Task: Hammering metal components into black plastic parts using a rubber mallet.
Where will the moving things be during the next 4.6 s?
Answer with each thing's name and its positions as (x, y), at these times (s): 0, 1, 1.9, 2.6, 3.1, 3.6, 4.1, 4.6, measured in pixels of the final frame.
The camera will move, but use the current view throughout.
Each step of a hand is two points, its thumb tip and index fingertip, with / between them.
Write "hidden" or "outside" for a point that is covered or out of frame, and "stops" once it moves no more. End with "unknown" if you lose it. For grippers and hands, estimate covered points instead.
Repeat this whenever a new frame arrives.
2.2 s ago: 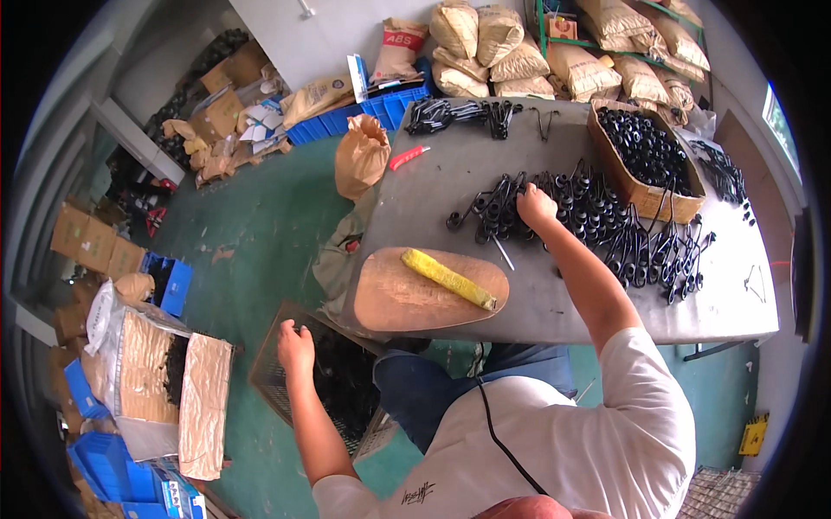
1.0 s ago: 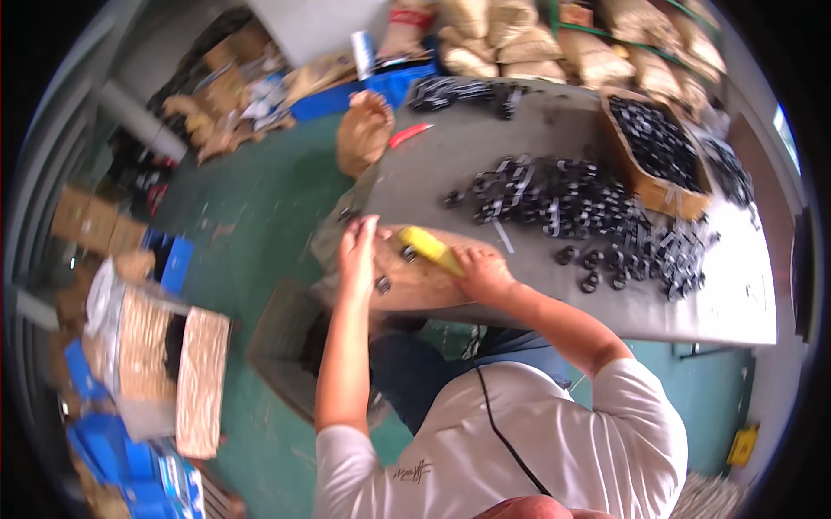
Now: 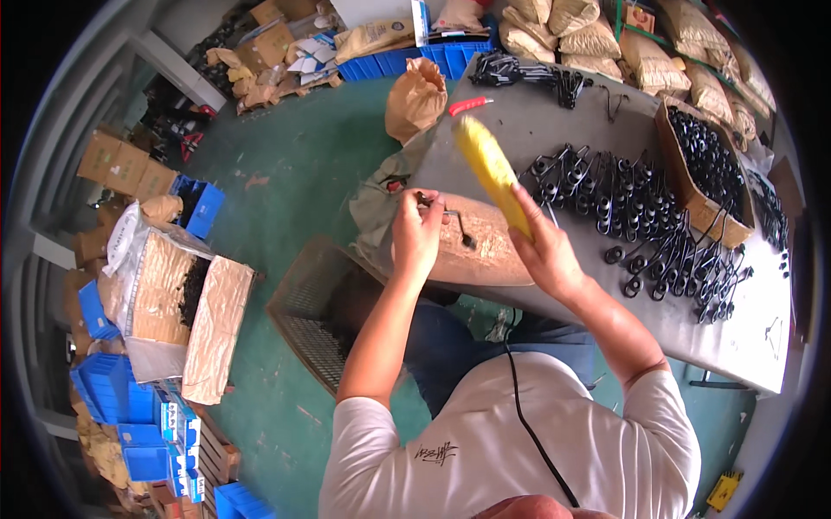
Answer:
yellow tape-wrapped mallet: (497, 179) (522, 234) (522, 234) (522, 234) (517, 230) (535, 227) (483, 221) (495, 189)
bent metal wire with black plastic wheels: (448, 218) (322, 256) hidden hidden hidden hidden hidden hidden
bent metal wire with black plastic wheels: hidden hidden hidden (571, 218) (460, 205) (449, 212) (450, 218) (457, 215)
left hand: (440, 198)/(432, 198) (333, 246)/(326, 246) (470, 217)/(457, 202) (542, 203)/(538, 197) (446, 176)/(456, 178) (443, 189)/(440, 186) (447, 197)/(444, 194) (458, 206)/(448, 209)
right hand: (513, 236)/(517, 187) (563, 172)/(583, 156) (594, 158)/(601, 161) (572, 261)/(577, 251) (521, 273)/(530, 235) (536, 241)/(531, 232) (501, 254)/(494, 213) (505, 247)/(513, 201)

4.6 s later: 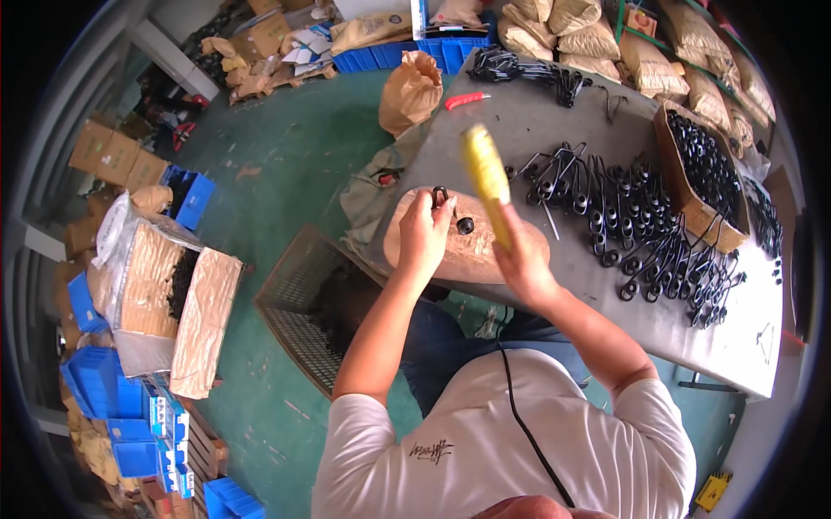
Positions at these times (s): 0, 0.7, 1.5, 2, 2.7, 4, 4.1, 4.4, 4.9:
yellow tape-wrapped mallet: (491, 186) (526, 230) (526, 230) (526, 230) (526, 230) (527, 196) (528, 188) (484, 232) (542, 171)
bent metal wire with black plastic wheels: (451, 211) (306, 251) hidden hidden hidden hidden hidden hidden hidden
bent metal wire with black plastic wheels: hidden hidden (543, 135) (551, 141) (548, 160) (444, 217) (446, 217) (445, 221) (452, 222)
left hand: (452, 202)/(441, 205) (314, 250)/(307, 253) (445, 220)/(425, 198) (506, 190)/(480, 164) (514, 185)/(481, 154) (450, 189)/(439, 194) (446, 190)/(435, 195) (451, 190)/(437, 194) (455, 210)/(443, 213)
right hand: (499, 246)/(508, 199) (562, 193)/(570, 178) (550, 142)/(545, 125) (565, 141)/(561, 132) (557, 136)/(545, 124) (539, 250)/(551, 211) (537, 245)/(553, 197) (501, 265)/(502, 224) (533, 241)/(553, 191)

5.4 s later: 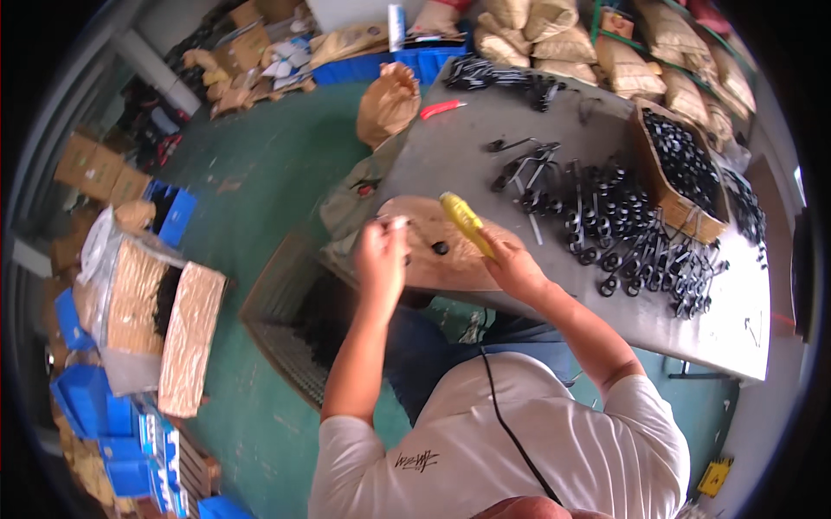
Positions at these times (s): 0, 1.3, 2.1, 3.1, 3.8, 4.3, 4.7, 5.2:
yellow tape-wrapped mallet: (471, 228) (485, 227) (490, 240) (475, 200) (497, 242) (497, 242) (497, 242) (502, 230)
bent metal wire with black plastic wheels: hidden (423, 220) (419, 229) (434, 227) (305, 257) hidden hidden hidden
bent metal wire with black plastic wheels: (519, 156) (519, 156) (519, 156) (519, 156) (519, 156) (518, 149) (453, 185) (427, 218)
left hand: (399, 221)/(400, 224) (419, 181)/(430, 185) (415, 199)/(413, 202) (434, 216)/(422, 218) (314, 248)/(308, 251) (358, 277)/(343, 268) (398, 194)/(402, 190) (424, 184)/(438, 184)
right hand: (489, 262)/(483, 227) (498, 260)/(500, 223) (501, 270)/(497, 236) (483, 261)/(487, 216) (525, 206)/(531, 188) (506, 160)/(517, 159) (477, 200)/(476, 196) (518, 263)/(518, 226)

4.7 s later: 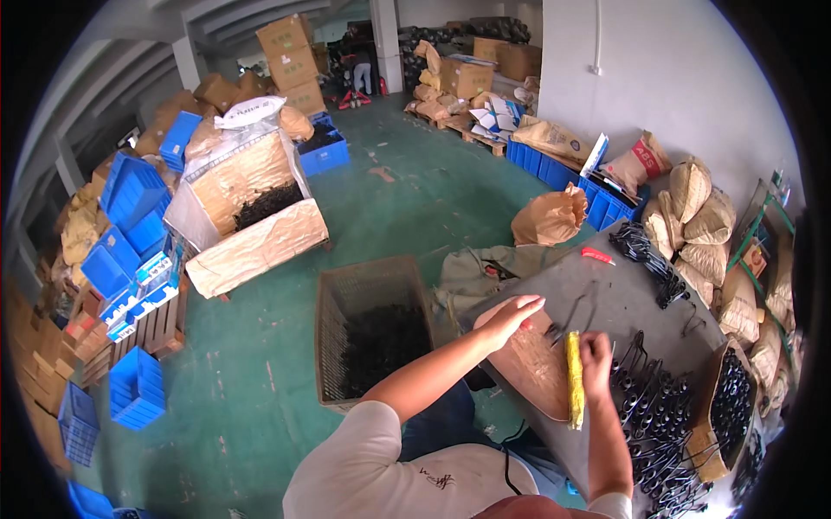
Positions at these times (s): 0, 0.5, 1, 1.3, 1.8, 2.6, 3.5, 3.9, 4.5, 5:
yellow tape-wrapped mallet: (574, 380) (576, 378) (596, 376) (561, 350) (626, 340) (553, 380) (560, 368) (562, 373) (597, 334) (573, 359)
bent metal wire with black plastic wheels: (576, 320) (548, 330) (543, 330) (541, 334) (552, 346) (456, 289) hidden hidden hidden hidden
bent metal wire with black plastic wheels: hidden hidden hidden hidden hidden hidden (550, 348) (541, 332) (525, 327) (525, 332)
left hand: (538, 298)/(538, 297) (563, 306)/(569, 313) (559, 313)/(547, 311) (556, 314)/(545, 311) (557, 335)/(548, 328) (467, 288)/(457, 288) (571, 327)/(573, 330) (562, 310)/(563, 318) (541, 309)/(527, 308) (539, 310)/(537, 309)
right hand: (581, 343)/(583, 340) (567, 409)/(588, 383) (583, 401)/(604, 379) (549, 387)/(571, 354) (597, 384)/(628, 355) (596, 367)/(609, 354) (546, 373)/(572, 339) (555, 395)/(573, 373) (576, 373)/(615, 342) (561, 378)/(581, 352)

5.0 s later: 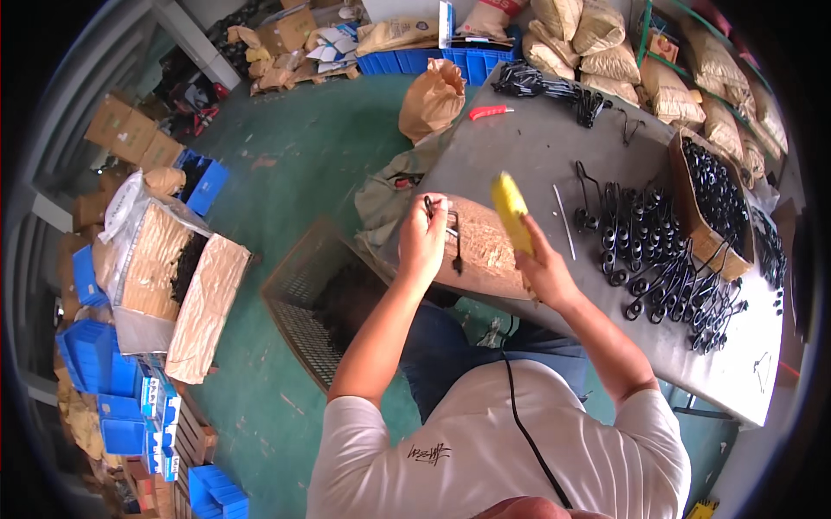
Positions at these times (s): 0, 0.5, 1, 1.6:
yellow tape-wrapped mallet: (517, 227) (486, 240) (514, 257) (514, 257)
bent metal wire with black plastic wheels: (447, 232) (463, 226) (340, 233) hidden
bent metal wire with black plastic wheels: (586, 197) (586, 197) (586, 197) (561, 166)
left hand: (446, 202)/(445, 202) (466, 217)/(453, 223) (356, 227)/(344, 238) (453, 237)/(431, 216)
right hand: (515, 253)/(521, 215) (497, 266)/(490, 228) (566, 217)/(574, 196) (562, 179)/(575, 149)

